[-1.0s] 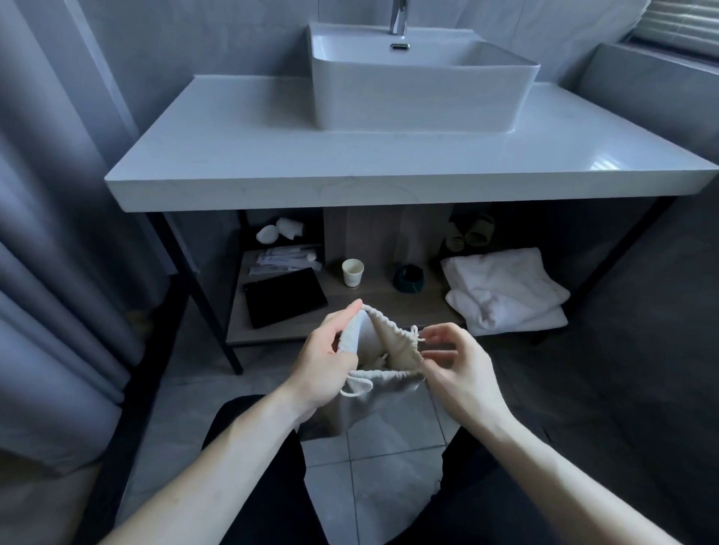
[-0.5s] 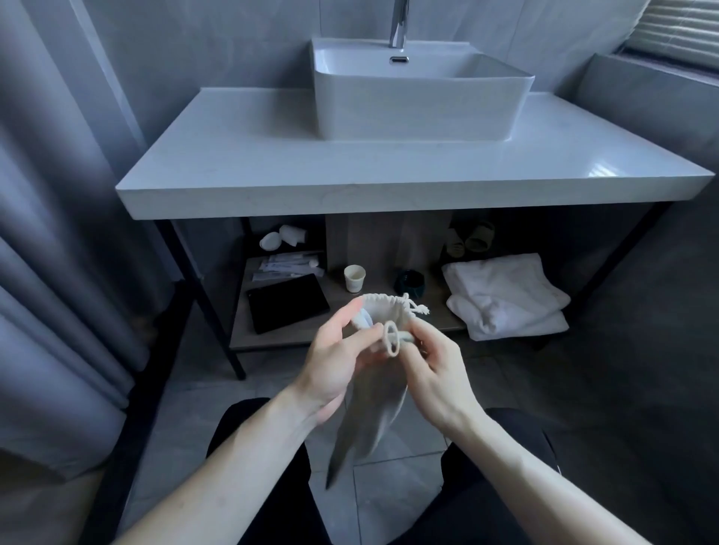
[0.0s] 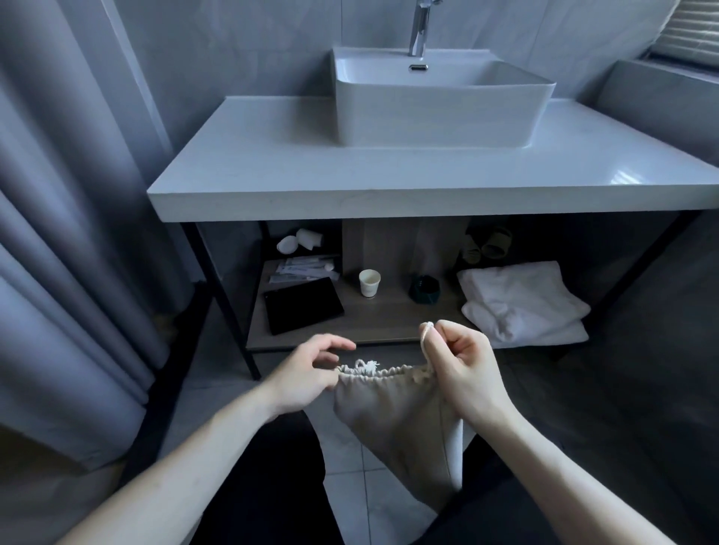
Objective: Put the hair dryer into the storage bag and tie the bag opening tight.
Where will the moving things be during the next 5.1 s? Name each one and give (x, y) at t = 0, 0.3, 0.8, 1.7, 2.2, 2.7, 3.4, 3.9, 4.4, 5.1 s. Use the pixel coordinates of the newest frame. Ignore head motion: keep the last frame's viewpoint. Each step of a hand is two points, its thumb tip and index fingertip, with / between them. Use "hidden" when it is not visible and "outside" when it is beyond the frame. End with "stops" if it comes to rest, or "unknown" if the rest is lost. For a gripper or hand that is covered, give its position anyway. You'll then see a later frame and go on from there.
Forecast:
beige drawstring storage bag: (407, 424) (420, 425) (429, 397) (436, 401) (435, 396) (401, 387) (403, 386) (405, 374) (393, 376) (374, 375)
left hand: (331, 383)/(358, 347) (360, 403)/(385, 385) (347, 357)/(375, 327) (286, 250)/(280, 291) (225, 222)/(209, 259) (199, 224)/(206, 257) (343, 296)/(298, 319) (322, 259)/(276, 286) (280, 268)/(255, 302) (318, 218)/(296, 260)
right hand: (425, 322)/(450, 364) (462, 311)/(442, 339) (504, 273)/(494, 314) (596, 266)/(591, 291) (647, 278)/(641, 291) (566, 303)/(564, 318) (595, 249)/(606, 275) (592, 279)/(596, 292) (600, 281)/(606, 295) (392, 358)/(404, 358)

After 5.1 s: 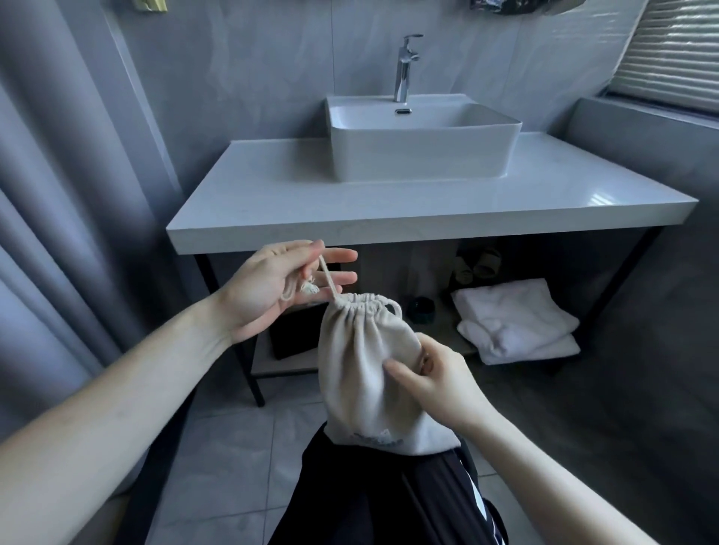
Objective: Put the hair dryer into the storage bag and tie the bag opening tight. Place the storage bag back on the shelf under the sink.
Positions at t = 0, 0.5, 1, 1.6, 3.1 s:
beige drawstring storage bag: (373, 376) (377, 341) (339, 349) (316, 333) (306, 317)
left hand: (322, 244)/(305, 279) (348, 352)/(350, 335) (321, 336)/(314, 350) (312, 344)/(308, 345) (305, 335)/(297, 323)
right hand: (388, 364)/(399, 364) (399, 290)/(383, 296) (356, 312)/(356, 328) (330, 334)/(337, 339) (321, 338)/(327, 315)

